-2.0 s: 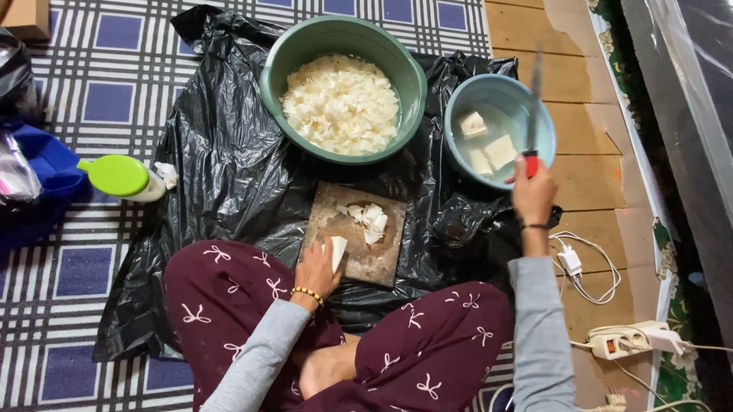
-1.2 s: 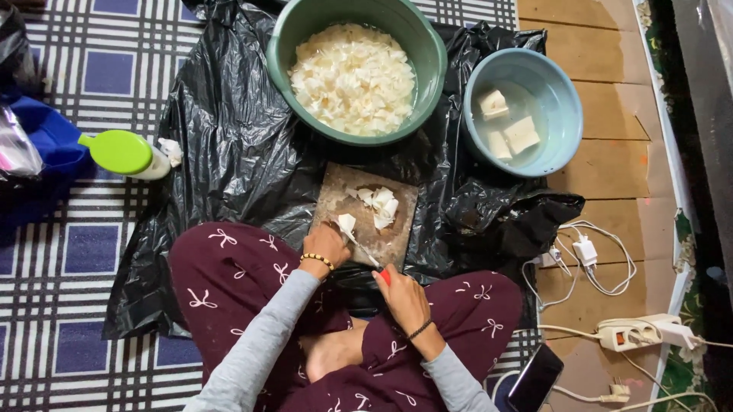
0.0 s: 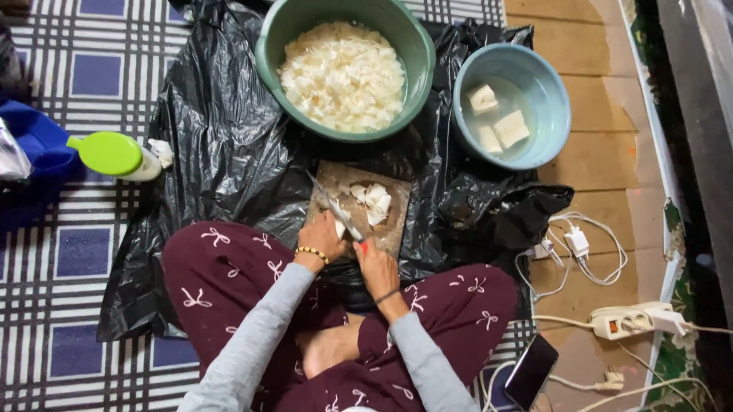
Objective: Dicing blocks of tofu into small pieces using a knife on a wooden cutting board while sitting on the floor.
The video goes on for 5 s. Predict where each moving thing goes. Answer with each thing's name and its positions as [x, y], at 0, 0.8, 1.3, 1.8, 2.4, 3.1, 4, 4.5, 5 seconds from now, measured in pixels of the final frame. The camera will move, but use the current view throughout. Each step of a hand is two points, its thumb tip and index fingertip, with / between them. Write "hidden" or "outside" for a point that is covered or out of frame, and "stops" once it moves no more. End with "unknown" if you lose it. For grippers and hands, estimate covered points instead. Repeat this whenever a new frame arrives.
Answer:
red-handled knife: [342, 217] [348, 236] [345, 220] [339, 208] [342, 226] [340, 209] [336, 214] [339, 213] [343, 210]
right hand: [355, 244]/[368, 251] [358, 257]/[370, 268] [356, 246]/[369, 254] [351, 230]/[362, 240] [355, 251]/[367, 261] [348, 228]/[360, 230] [350, 237]/[362, 240] [349, 237]/[363, 243] [355, 235]/[366, 244]

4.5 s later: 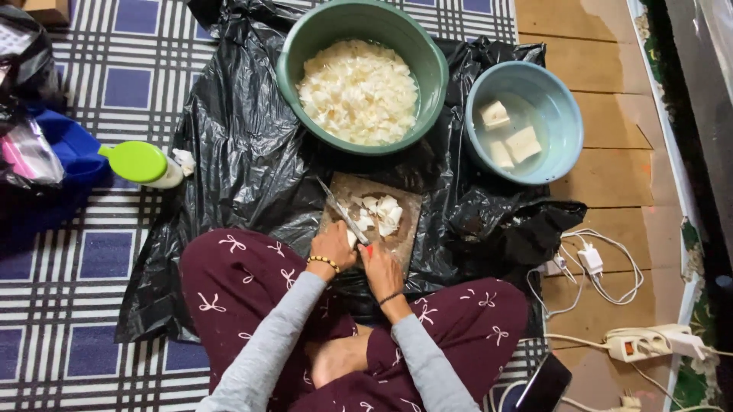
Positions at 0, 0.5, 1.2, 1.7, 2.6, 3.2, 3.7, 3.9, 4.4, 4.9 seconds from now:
red-handled knife: [349, 222] [353, 219] [365, 255] [355, 230] [366, 255] [354, 230] [351, 225] [356, 231] [355, 227] [366, 255]
right hand: [359, 246]/[373, 253] [365, 245]/[376, 254] [373, 267]/[380, 282] [367, 258]/[376, 266] [376, 273]/[383, 286] [364, 255]/[375, 267] [360, 248]/[372, 257] [364, 256]/[376, 267] [365, 252]/[375, 263] [374, 270]/[381, 285]

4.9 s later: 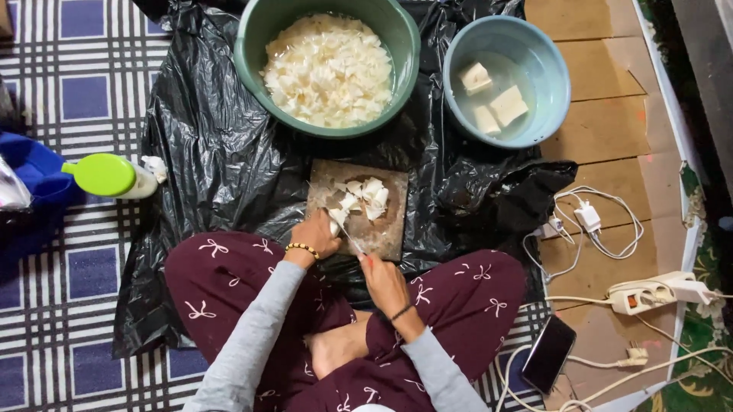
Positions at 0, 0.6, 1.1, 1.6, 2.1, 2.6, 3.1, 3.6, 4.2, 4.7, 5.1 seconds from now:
red-handled knife: [352, 243] [333, 210] [337, 209] [352, 242] [332, 212] [335, 209] [352, 241] [334, 213] [338, 206] [352, 241] [331, 210]
right hand: [361, 257]/[370, 272] [347, 231]/[359, 245] [343, 225]/[357, 236] [364, 258]/[372, 277] [344, 235]/[357, 247] [344, 228]/[356, 239] [367, 258]/[373, 278] [346, 235]/[358, 247] [347, 226]/[359, 237] [364, 256]/[372, 275] [345, 232]/[356, 244]

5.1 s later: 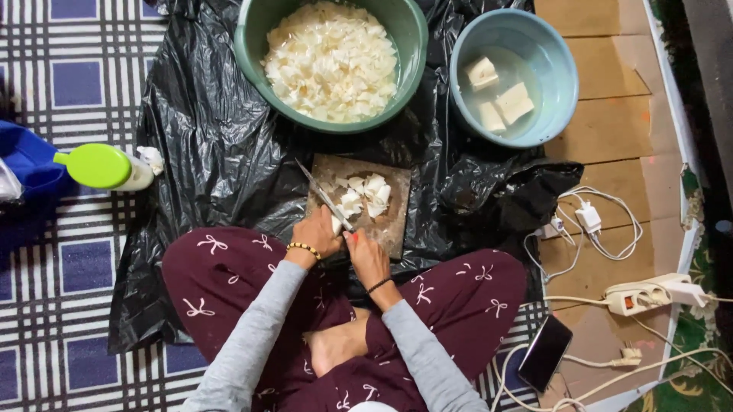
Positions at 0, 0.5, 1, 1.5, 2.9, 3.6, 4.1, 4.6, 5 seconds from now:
red-handled knife: [333, 209] [333, 207] [353, 247] [340, 227] [341, 215] [354, 251] [338, 207] [348, 237] [331, 205]
right hand: [347, 232]/[357, 244] [342, 230]/[353, 240] [368, 261]/[374, 278] [354, 244]/[362, 259] [356, 235]/[364, 248] [367, 269]/[373, 285] [352, 227]/[359, 242] [360, 250]/[368, 269] [346, 227]/[355, 241]

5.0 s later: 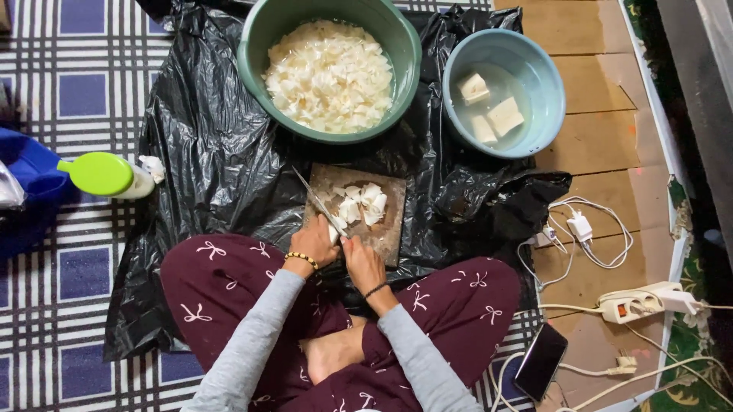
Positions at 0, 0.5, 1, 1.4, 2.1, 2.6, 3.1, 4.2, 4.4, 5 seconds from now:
red-handled knife: [329, 216] [333, 217] [337, 230] [339, 228] [344, 243] [327, 219] [323, 209] [328, 222] [339, 244] [325, 218]
right hand: [343, 238]/[352, 252] [349, 240]/[356, 256] [351, 252]/[359, 258] [354, 250]/[360, 260] [359, 260]/[362, 266] [342, 241]/[350, 254] [335, 229]/[346, 244] [344, 237]/[350, 257] [351, 259]/[357, 277] [338, 239]/[347, 255]

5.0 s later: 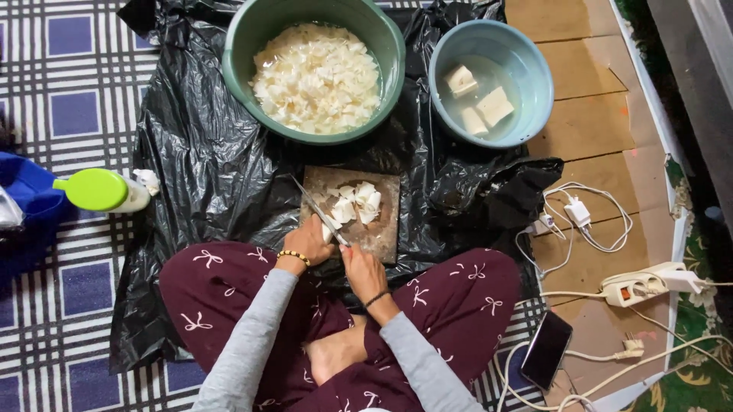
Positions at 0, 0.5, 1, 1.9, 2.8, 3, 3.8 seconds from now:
red-handled knife: [329, 224] [325, 219] [335, 218] [325, 221] [328, 216] [333, 214] [356, 229]
right hand: [343, 245]/[353, 259] [337, 241]/[350, 253] [347, 235]/[355, 249] [341, 241]/[351, 256] [340, 238]/[352, 249] [347, 227]/[355, 243] [370, 245]/[365, 254]

